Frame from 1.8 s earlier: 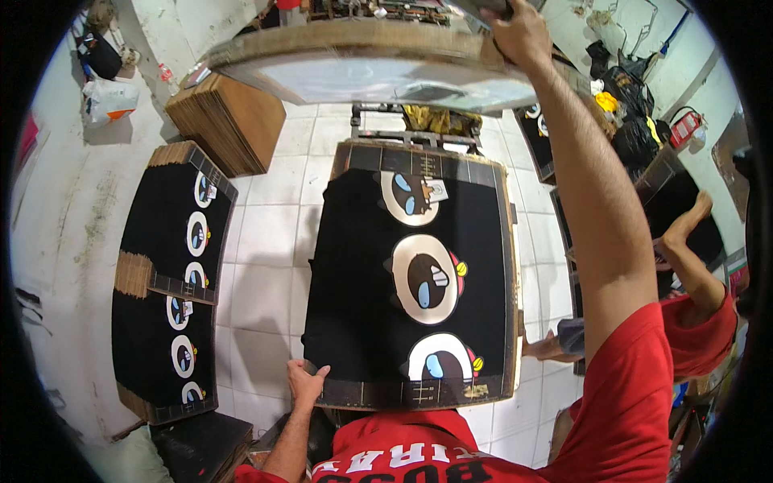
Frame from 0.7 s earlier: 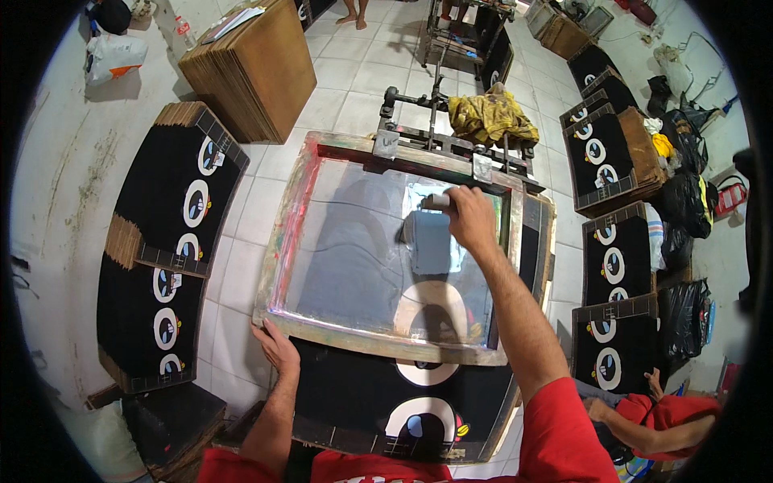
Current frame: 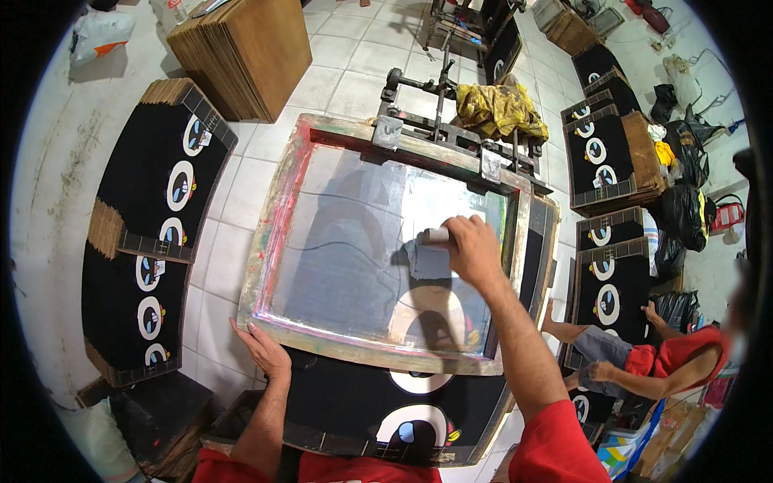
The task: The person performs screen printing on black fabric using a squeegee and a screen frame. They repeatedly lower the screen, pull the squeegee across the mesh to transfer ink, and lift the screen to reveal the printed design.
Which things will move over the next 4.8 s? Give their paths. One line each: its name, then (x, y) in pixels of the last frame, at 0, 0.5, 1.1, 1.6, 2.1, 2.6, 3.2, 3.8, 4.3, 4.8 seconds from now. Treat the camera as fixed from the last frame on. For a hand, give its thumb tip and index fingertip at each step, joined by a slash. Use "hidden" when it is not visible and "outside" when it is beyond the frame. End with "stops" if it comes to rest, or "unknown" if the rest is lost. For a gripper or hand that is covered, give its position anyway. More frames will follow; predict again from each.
wooden screen printing frame: (384, 244) (384, 247) (388, 241) (392, 249) (401, 260) (431, 105) (496, 53) (506, 69) (516, 66) (507, 59)
small squeegee: (440, 238) (438, 206) (436, 269) (451, 308) (463, 344) (695, 101) hidden hidden hidden (686, 25)
board with printed black fabric: hidden hidden hidden hidden hidden hidden hidden hidden (298, 301) (278, 303)
left hand: (251, 325)/(232, 318) (249, 326)/(229, 317) (249, 318)/(235, 309) (247, 308)/(249, 306) (227, 311)/(232, 305) (155, 277)/(162, 255) (285, 400)/(283, 394) (286, 403)/(274, 392) (284, 386)/(275, 377) (255, 378)/(254, 380)
right hand: (454, 243)/(447, 232) (454, 214)/(446, 202) (451, 275)/(445, 263) (457, 329)/(453, 309) (458, 369)/(464, 347) (687, 115)/(706, 84) unknown

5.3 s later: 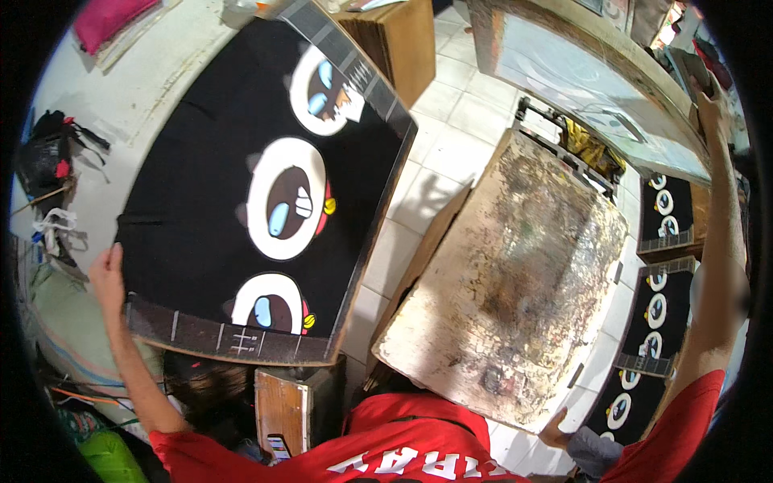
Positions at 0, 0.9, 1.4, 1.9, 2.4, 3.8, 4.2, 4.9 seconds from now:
wooden screen printing frame: (592, 85) (597, 101) (585, 88) (590, 86) (591, 83) (502, 230) (494, 235) (487, 237)
small squeegee: (697, 75) (703, 86) hidden hidden hidden (552, 231) (547, 233) (545, 232)
board with printed black fabric: (266, 193) (437, 268) (508, 290) (513, 288) (511, 287) (505, 318) stops
left hand: (120, 244)/(123, 259) (298, 318)/(299, 333) (392, 326)/(380, 322) (392, 325)/(376, 316) (391, 324)/(368, 310) (371, 240)/(378, 246) (369, 252)/(356, 253) (366, 251)/(351, 251)
right hand: (692, 74)/(703, 65) (694, 86)/(704, 76) (688, 81)/(698, 75) (685, 62)/(695, 52) (687, 56)/(698, 42) (559, 241)/(556, 227) (553, 245)/(549, 231) (552, 243)/(547, 229)

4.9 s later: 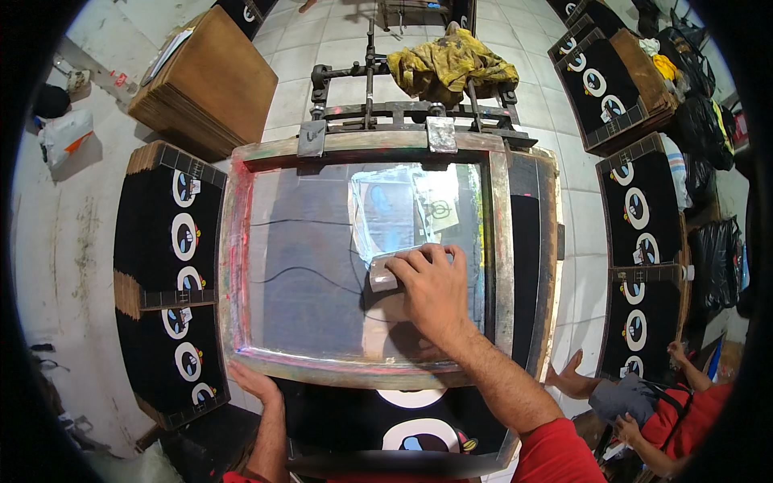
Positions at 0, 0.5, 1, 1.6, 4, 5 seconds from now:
wooden screen printing frame: (365, 260) (369, 256) (353, 264) (289, 294) hidden (357, 261)
small squeegee: (394, 269) (399, 265) (435, 337) (455, 402) hidden (411, 316)
left hand: (231, 361)/(229, 357) (236, 358)/(234, 355) (231, 354)/(236, 347) (143, 367)/(155, 341) (372, 204)/(367, 172) (237, 350)/(245, 345)
right hand: (412, 278)/(395, 264) (418, 281)/(399, 258) (445, 363)/(432, 350) (451, 421)/(456, 425) unknown

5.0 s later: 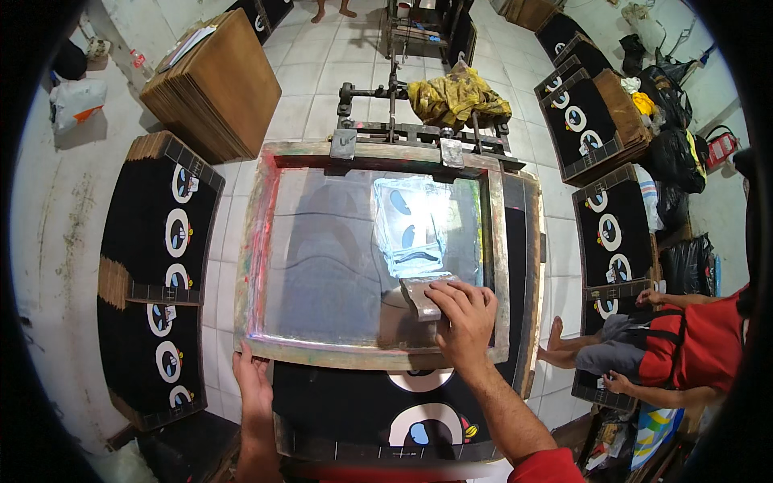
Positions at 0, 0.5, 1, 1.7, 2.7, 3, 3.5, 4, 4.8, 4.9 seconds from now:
small squeegee: (428, 296) (410, 261) (410, 253) (408, 260) (398, 175) (407, 215) (396, 227) (406, 224) (394, 172) (398, 181)
left hand: (240, 341)/(247, 338) (242, 352)/(236, 345) (248, 354)/(235, 351) (245, 358)/(231, 354) (255, 357)/(236, 356) stops
right hand: (446, 316)/(433, 290) (432, 272)/(418, 256) (428, 254)/(419, 245) (427, 263)/(417, 249) (412, 188)/(405, 171) (426, 215)/(412, 206) (415, 221)/(405, 217) (422, 220)/(414, 211) (410, 180)/(403, 168) (414, 190)/(406, 179)

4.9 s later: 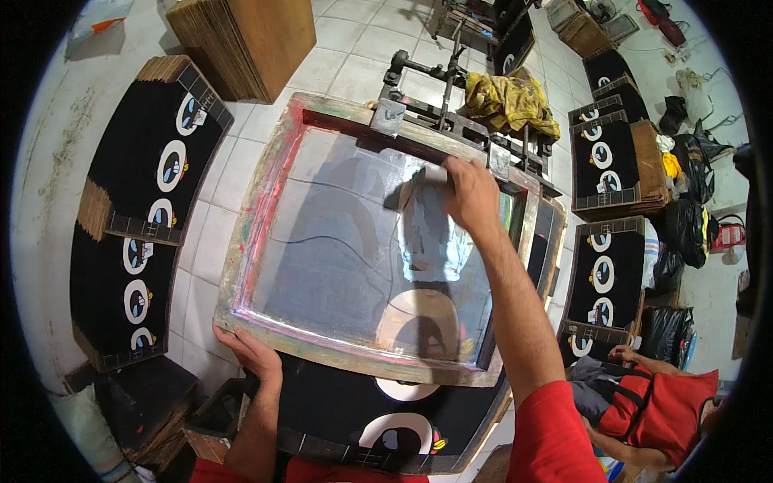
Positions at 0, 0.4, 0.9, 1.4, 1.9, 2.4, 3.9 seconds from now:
wooden screen printing frame: (377, 239) (379, 239) (380, 241) (381, 239) (379, 241) (387, 253) (380, 241)
small squeegee: (437, 176) (443, 226) (432, 260) (430, 276) (439, 272) (457, 329) (450, 283)
right hand: (452, 190)/(447, 177) (458, 234)/(453, 219) (452, 264)/(448, 252) (451, 282)/(444, 270) (460, 280)/(452, 266) (461, 352)/(467, 327) (458, 310)/(454, 286)

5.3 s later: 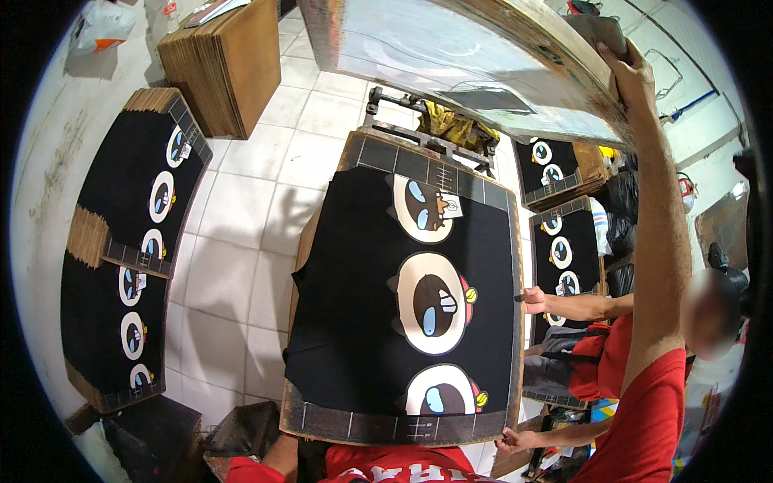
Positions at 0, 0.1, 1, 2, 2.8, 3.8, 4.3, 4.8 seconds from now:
wooden screen printing frame: (471, 66) (466, 64) (463, 62) (457, 71) (452, 66) (377, 231) stops
small squeegee: (598, 33) (599, 34) (584, 25) (588, 64) hidden (430, 214) (417, 172) (417, 166)
board with printed black fabric: hidden hidden (202, 334) (396, 301) (409, 298) (399, 342) stops
left hand: (294, 387)/(296, 385) (298, 389)/(299, 386) (114, 402)/(113, 399) (260, 373)/(264, 380) (299, 382)/(270, 374) (250, 295)/(248, 294) (263, 308)/(238, 307) (263, 309)/(241, 307)
right hand: (598, 43)/(607, 32) (599, 44)/(609, 35) (591, 37)/(603, 28) (594, 52)/(605, 43) (591, 25)/(604, 15) (441, 223)/(440, 210) (429, 182)/(426, 170) (422, 178)/(423, 165)

